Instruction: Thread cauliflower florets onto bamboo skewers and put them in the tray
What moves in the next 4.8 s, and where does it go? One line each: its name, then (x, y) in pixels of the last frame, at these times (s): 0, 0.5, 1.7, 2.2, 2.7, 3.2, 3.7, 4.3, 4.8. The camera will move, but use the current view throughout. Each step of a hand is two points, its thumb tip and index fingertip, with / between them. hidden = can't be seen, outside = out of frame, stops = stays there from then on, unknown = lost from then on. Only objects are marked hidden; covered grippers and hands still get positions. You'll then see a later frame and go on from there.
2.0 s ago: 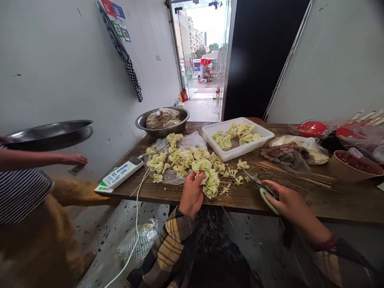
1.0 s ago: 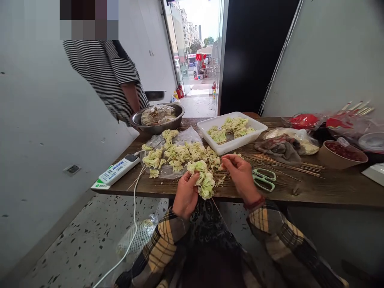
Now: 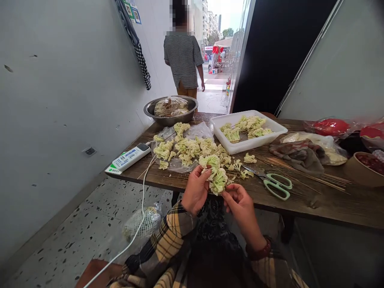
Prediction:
bamboo skewer with cauliflower florets: (216, 175) (219, 179) (217, 181) (218, 177) (218, 178) (218, 180) (218, 183) (223, 172) (232, 162)
left hand: (214, 171)/(211, 167) (220, 173)/(217, 170) (217, 168)/(215, 166) (207, 157)/(210, 159) (213, 161)/(209, 165) (213, 164)/(209, 166) (214, 165)/(208, 168) (211, 162)/(212, 159) (219, 172)/(212, 157)
right hand: (223, 192)/(226, 191) (226, 197)/(223, 205) (224, 201)/(223, 212) (226, 196)/(223, 202) (225, 195)/(224, 204) (225, 198)/(225, 208) (225, 200)/(229, 213) (230, 187)/(230, 199) (236, 177)/(231, 185)

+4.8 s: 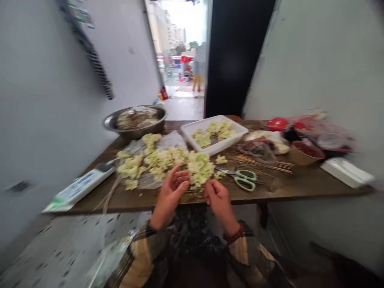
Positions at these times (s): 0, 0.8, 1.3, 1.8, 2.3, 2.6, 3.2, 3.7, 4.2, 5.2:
bamboo skewer with cauliflower florets: (200, 170) (213, 164) (200, 168) (225, 162) (232, 163) (236, 161) (236, 162) (228, 167) (215, 177) (201, 191)
small cauliflower floret: hidden hidden hidden hidden hidden hidden (190, 177) (178, 170) (180, 171) (177, 173)
left hand: (188, 182)/(181, 168) (219, 196)/(217, 204) (189, 181)/(187, 177) (168, 178)/(170, 176) (160, 180)/(161, 178) (180, 180)/(182, 179) (189, 180)/(192, 177) (175, 172)/(178, 164) (176, 173)/(179, 169) (178, 177)/(178, 166)
right hand: (205, 183)/(203, 191) (213, 181)/(210, 188) (206, 185)/(204, 191) (226, 178)/(225, 182) (234, 180)/(232, 183) (238, 177)/(238, 184) (238, 178)/(237, 183) (232, 183)/(233, 188) (224, 192)/(225, 201) (215, 204)/(212, 211)

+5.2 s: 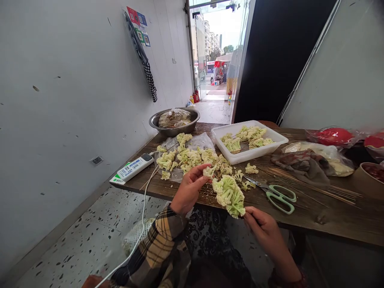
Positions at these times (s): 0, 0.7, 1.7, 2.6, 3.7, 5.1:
bamboo skewer with cauliflower florets: (230, 196) (227, 197) (225, 197) (228, 204) (229, 202) (224, 204)
small cauliflower floret: (209, 172) (206, 174) (205, 177) (206, 181) (208, 182) (200, 189)
left hand: (210, 177)/(211, 166) (207, 179)/(205, 170) (206, 180)/(206, 177) (203, 186)/(211, 184) (208, 185)/(212, 171) (202, 187)/(203, 184)
right hand: (244, 214)/(240, 220) (241, 214)/(238, 220) (240, 215)/(234, 218) (245, 223)/(239, 225) (241, 220)/(235, 223) (243, 217)/(236, 220)

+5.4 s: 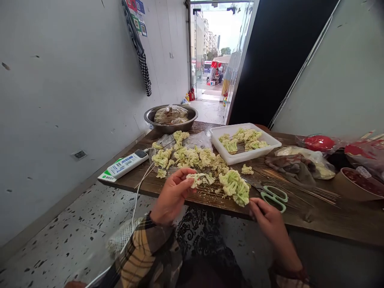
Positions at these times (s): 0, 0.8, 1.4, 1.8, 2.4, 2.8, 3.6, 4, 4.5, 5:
green-handled scissors: (268, 193) (266, 194) (288, 203) (254, 220) (241, 215) (241, 212) (265, 216) (243, 212) (241, 211) (263, 199)
small cauliflower floret: (197, 179) (207, 182) (209, 180) (212, 182) (214, 186) stops
left hand: (195, 179)/(195, 173) (210, 182)/(208, 179) (212, 181)/(209, 177) (216, 183)/(212, 177) (219, 187)/(216, 182) (219, 185)/(215, 182) (218, 184)/(217, 178) (218, 186)/(217, 181) (217, 186)/(215, 181) (213, 184)/(217, 178)
right hand: (250, 203)/(246, 207) (275, 200)/(272, 193) (291, 213)/(287, 195) (249, 225)/(245, 206) (237, 229)/(235, 204) (239, 219)/(235, 201) (260, 221)/(258, 199) (241, 227)/(238, 199) (240, 222)/(235, 202) (263, 209)/(262, 190)

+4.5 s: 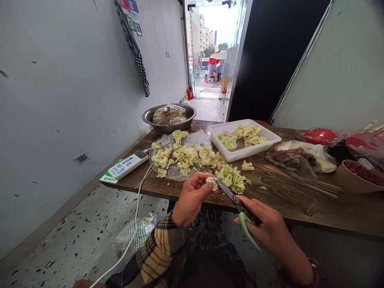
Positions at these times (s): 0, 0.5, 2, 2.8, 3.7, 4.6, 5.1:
green-handled scissors: (239, 206) (262, 194) (275, 195) stops
bamboo skewer with cauliflower florets: (232, 178) (232, 178) (229, 185) (224, 191) (226, 193) (228, 198) (229, 199)
small cauliflower floret: (212, 182) (212, 183) (198, 175) (202, 171) (204, 172) (207, 176) (209, 176)
left hand: (215, 183)/(213, 178) (210, 181)/(215, 176) (200, 177)/(201, 168) (204, 172)/(201, 167) (204, 172)/(201, 168) (209, 174)/(208, 167) (209, 176)/(208, 172)
right hand: (239, 218)/(234, 198) (262, 204)/(261, 185) (245, 202)/(244, 210) (243, 210)/(238, 204) (245, 213)/(238, 206) (249, 217)/(242, 210) (249, 218)/(242, 212)

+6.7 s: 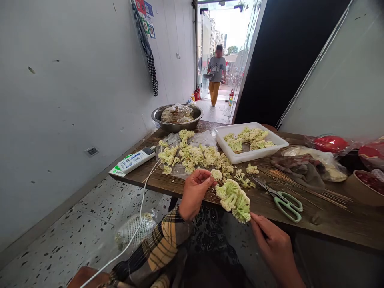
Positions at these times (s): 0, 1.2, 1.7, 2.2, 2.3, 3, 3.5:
bamboo skewer with cauliflower florets: (235, 201) (232, 203) (229, 202) (232, 203) (232, 204) (230, 203) (226, 191)
small cauliflower floret: (217, 174) (219, 177) (216, 178) (220, 180) (221, 181) (218, 183) (220, 173)
left hand: (216, 177)/(212, 177) (219, 180)/(214, 180) (218, 175)/(218, 184) (223, 179)/(220, 183) (224, 179)/(221, 183) (224, 184)/(220, 191) (217, 172)/(219, 175)
right hand: (252, 224)/(247, 215) (248, 228)/(242, 219) (244, 227)/(240, 220) (248, 229)/(243, 225) (249, 229)/(244, 225) (244, 226)/(239, 225) (237, 216)/(231, 211)

